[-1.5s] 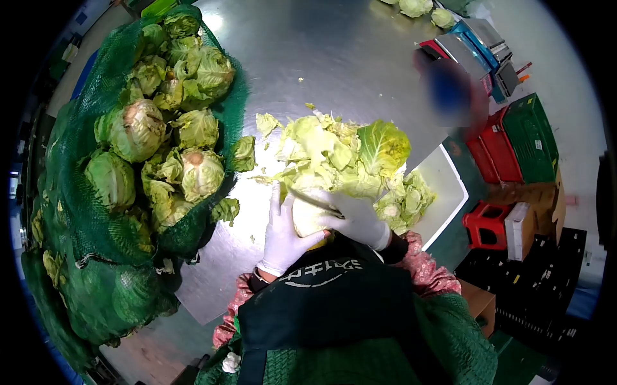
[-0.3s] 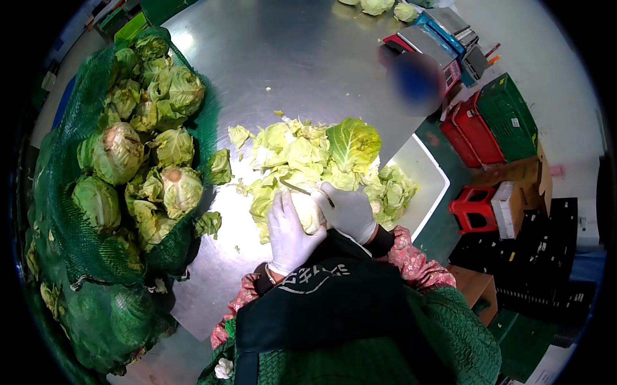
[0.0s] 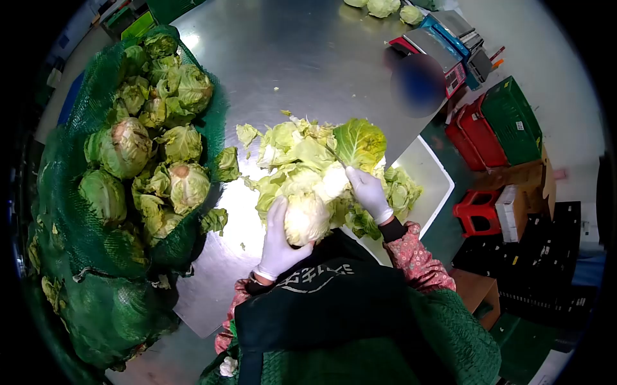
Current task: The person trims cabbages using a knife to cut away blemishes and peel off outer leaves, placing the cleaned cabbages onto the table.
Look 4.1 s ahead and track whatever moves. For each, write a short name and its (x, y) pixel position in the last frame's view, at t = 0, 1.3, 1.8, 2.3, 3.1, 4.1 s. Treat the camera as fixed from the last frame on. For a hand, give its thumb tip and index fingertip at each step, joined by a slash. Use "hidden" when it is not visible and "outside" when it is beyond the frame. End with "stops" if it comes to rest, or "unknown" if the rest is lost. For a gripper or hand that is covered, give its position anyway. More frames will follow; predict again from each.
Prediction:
knife with wooden handle: (342, 164) (374, 149) (382, 111) (299, 126) (431, 151) (189, 123)
small pale cabbage: (306, 218) (277, 98) (340, 37) (374, 15) stops
large pale cabbage: (123, 147) (123, 147) (123, 147) (123, 147) (123, 147) (157, 135)
pile of green cabbage leaves: (316, 162) (316, 162) (316, 162) (290, 178) (402, 201) (398, 187)
left hand: (311, 243)/(284, 199) (269, 64)/(287, 68) (295, 60)/(295, 55) (244, 209)/(220, 195) (388, 211)/(393, 190) (165, 137)/(127, 126)
right hand: (348, 170)/(347, 180) (361, 148)/(349, 150) (368, 121)/(364, 115) (296, 140)/(285, 136) (434, 158)/(430, 145) (177, 115)/(174, 124)

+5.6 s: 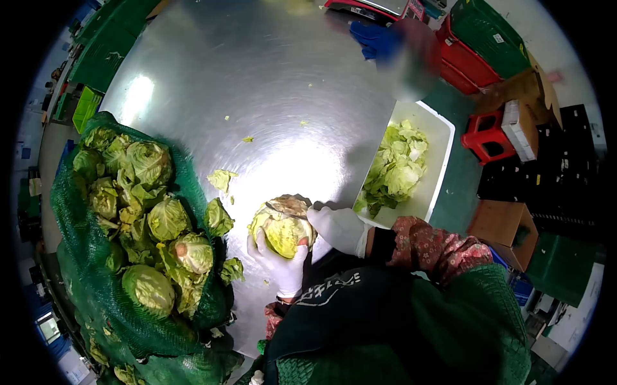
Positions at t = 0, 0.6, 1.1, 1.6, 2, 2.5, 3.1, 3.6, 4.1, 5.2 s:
knife with wooden handle: hidden hidden (293, 202) (334, 234) (298, 228) (329, 226) (306, 203) (287, 185) (288, 231) (289, 234)
large pale cabbage: (282, 227) (288, 224) (277, 238) (293, 225) (292, 224) (295, 217) (296, 230) (289, 232) (282, 236) (280, 238)
left hand: (303, 240)/(258, 230) (308, 243)/(264, 235) (265, 258)/(240, 248) (299, 242)/(256, 211) (298, 232)/(261, 204) (299, 222)/(266, 202) (302, 245)/(265, 226) (291, 246)/(256, 229) (285, 249)/(248, 235) (282, 250)/(241, 238)
right hand: (318, 224)/(317, 220) (320, 212)/(317, 202) (310, 224)/(298, 193) (336, 211)/(334, 189) (306, 235)/(304, 200) (306, 202)/(303, 186) (301, 176)/(310, 169) (288, 203)/(298, 191) (292, 241)/(288, 203) (296, 242)/(292, 208)

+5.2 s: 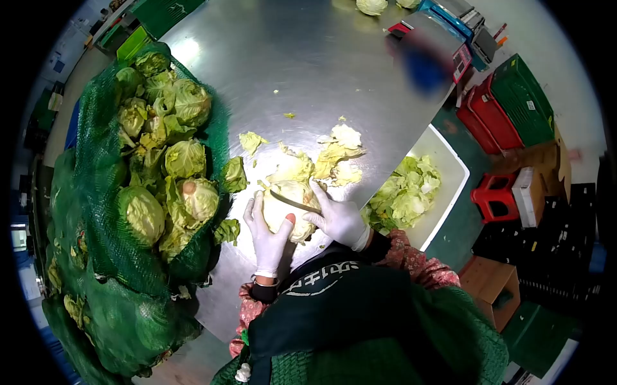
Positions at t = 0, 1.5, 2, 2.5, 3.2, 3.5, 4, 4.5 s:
knife with wooden handle: (303, 206) (309, 209) hidden hidden (292, 214) (328, 166) (282, 211) (295, 201)
large pale cabbage: (290, 210) (288, 210) (296, 207) (285, 226) (283, 213) (279, 214) (276, 211) (277, 209)
left hand: (291, 218)/(256, 194) (288, 215)/(240, 205) (300, 215)/(281, 192) (285, 242)/(260, 220) (298, 227)/(254, 205) (291, 228)/(251, 208) (295, 225)/(251, 199) (292, 226)/(250, 202)
right hand: (306, 216)/(314, 182) (311, 220)/(320, 193) (317, 202)/(321, 193) (331, 169)/(332, 179) (299, 222)/(309, 192) (331, 180)/(335, 172) (288, 222)/(296, 186) (292, 198)/(293, 177)

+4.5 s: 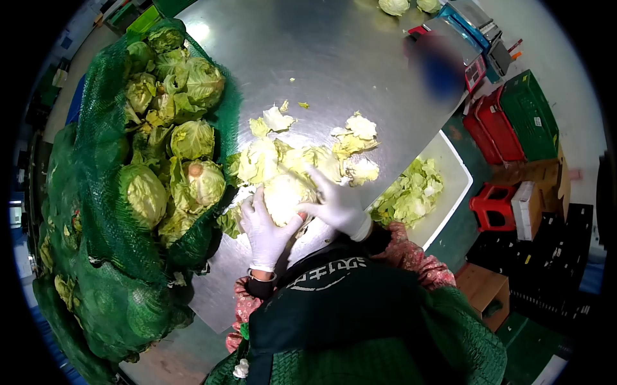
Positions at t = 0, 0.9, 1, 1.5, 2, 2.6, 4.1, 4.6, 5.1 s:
knife with wooden handle: (308, 192) (324, 179) (325, 177) (297, 213) (308, 196) (321, 175) (294, 207) (311, 205) (310, 212)
large pale cabbage: (288, 199) (275, 211) (274, 216) (278, 237) (279, 227) (280, 231) (287, 214) (281, 215) (300, 208)
left hand: (302, 217)/(260, 189) (283, 236)/(244, 202) (278, 242)/(241, 208) (282, 275)/(257, 239) (298, 249)/(258, 222) (294, 265)/(266, 234) (309, 232)/(278, 201) (300, 231)/(246, 205) (319, 224)/(274, 199)
right hand: (306, 189)/(308, 168) (297, 204)/(307, 180) (319, 195)/(327, 180) (294, 237)/(290, 211) (326, 180)/(323, 162) (314, 189)/(325, 173) (296, 219)/(296, 194) (303, 214)/(304, 194) (315, 220)/(319, 187)

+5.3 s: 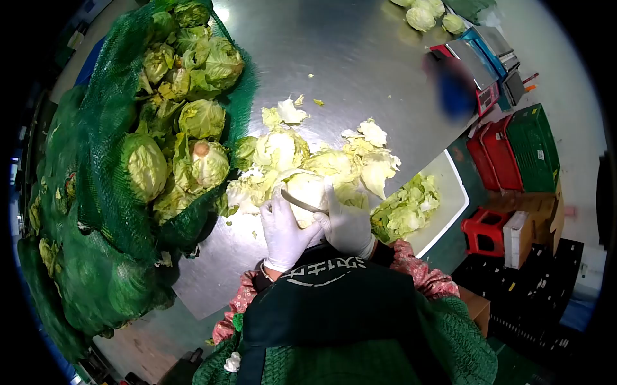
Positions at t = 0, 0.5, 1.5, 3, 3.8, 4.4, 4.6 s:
knife with wooden handle: (308, 207) (349, 168) (331, 162) (327, 190) (315, 215) (317, 184) (279, 176)
large pale cabbage: (303, 200) (312, 204) (293, 223) (300, 222) (296, 222) (259, 227) (253, 232)
left hand: (320, 220)/(283, 190) (326, 225)/(295, 188) (299, 238)/(273, 210) (308, 244)/(277, 207) (301, 238)/(275, 206) (241, 226)/(255, 203) (279, 228)/(263, 203)
right hand: (314, 215)/(329, 180) (345, 177)/(345, 172) (331, 175)/(336, 170) (324, 211)/(327, 216) (317, 220)/(312, 213) (309, 196)/(309, 165) (271, 197)/(267, 167)

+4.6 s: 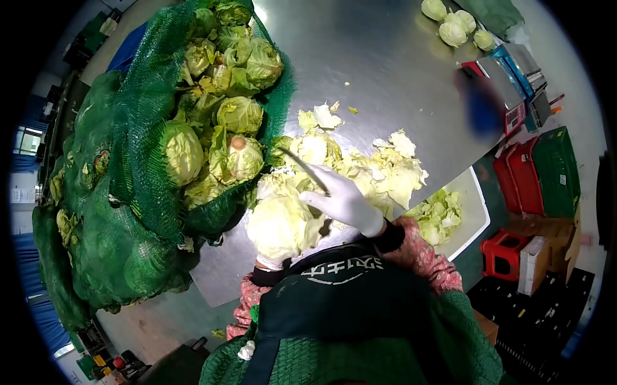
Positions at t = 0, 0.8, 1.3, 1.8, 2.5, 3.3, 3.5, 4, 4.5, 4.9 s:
knife with wooden handle: (312, 175) (371, 167) (412, 169) (447, 174) (354, 150) (360, 170) (293, 110) (458, 92) (294, 137) (361, 209)
large pale cabbage: (281, 226) (296, 220) (342, 126) (426, 63) (439, 62) (439, 62) (439, 62) (449, 70) (436, 50) (436, 50)
leafy green cabbage: (182, 153) (182, 153) (182, 153) (182, 153) (182, 153) (182, 153) (182, 153) (196, 149) (244, 137) (323, 182)
pile of pale cabbage leaves: (339, 173) (339, 173) (339, 173) (339, 173) (360, 174) (435, 207) stops
green mesh sack: (197, 123) (197, 123) (197, 123) (197, 123) (197, 123) (185, 118) (188, 114) (197, 112) stops
large green outer cabbage leaf: hidden hidden hidden hidden hidden hidden hidden hidden (249, 132) (342, 180)
left hand: (305, 226)/(293, 200) (288, 217)/(313, 203) (345, 144)/(343, 126) (419, 39)/(428, 49) (355, 190)/(336, 156) (164, 174)/(160, 173) (137, 176)/(141, 177) (188, 162)/(158, 147) (246, 169)/(216, 150) (326, 200)/(311, 174)
right hand: (303, 194)/(303, 165) (345, 183)/(342, 176) (401, 171)/(400, 159) (438, 171)/(433, 174) (368, 160)/(358, 156) (357, 146)/(350, 146) (286, 117)/(282, 125) (465, 79)/(454, 79) (279, 111)/(276, 117) (345, 183)/(336, 172)

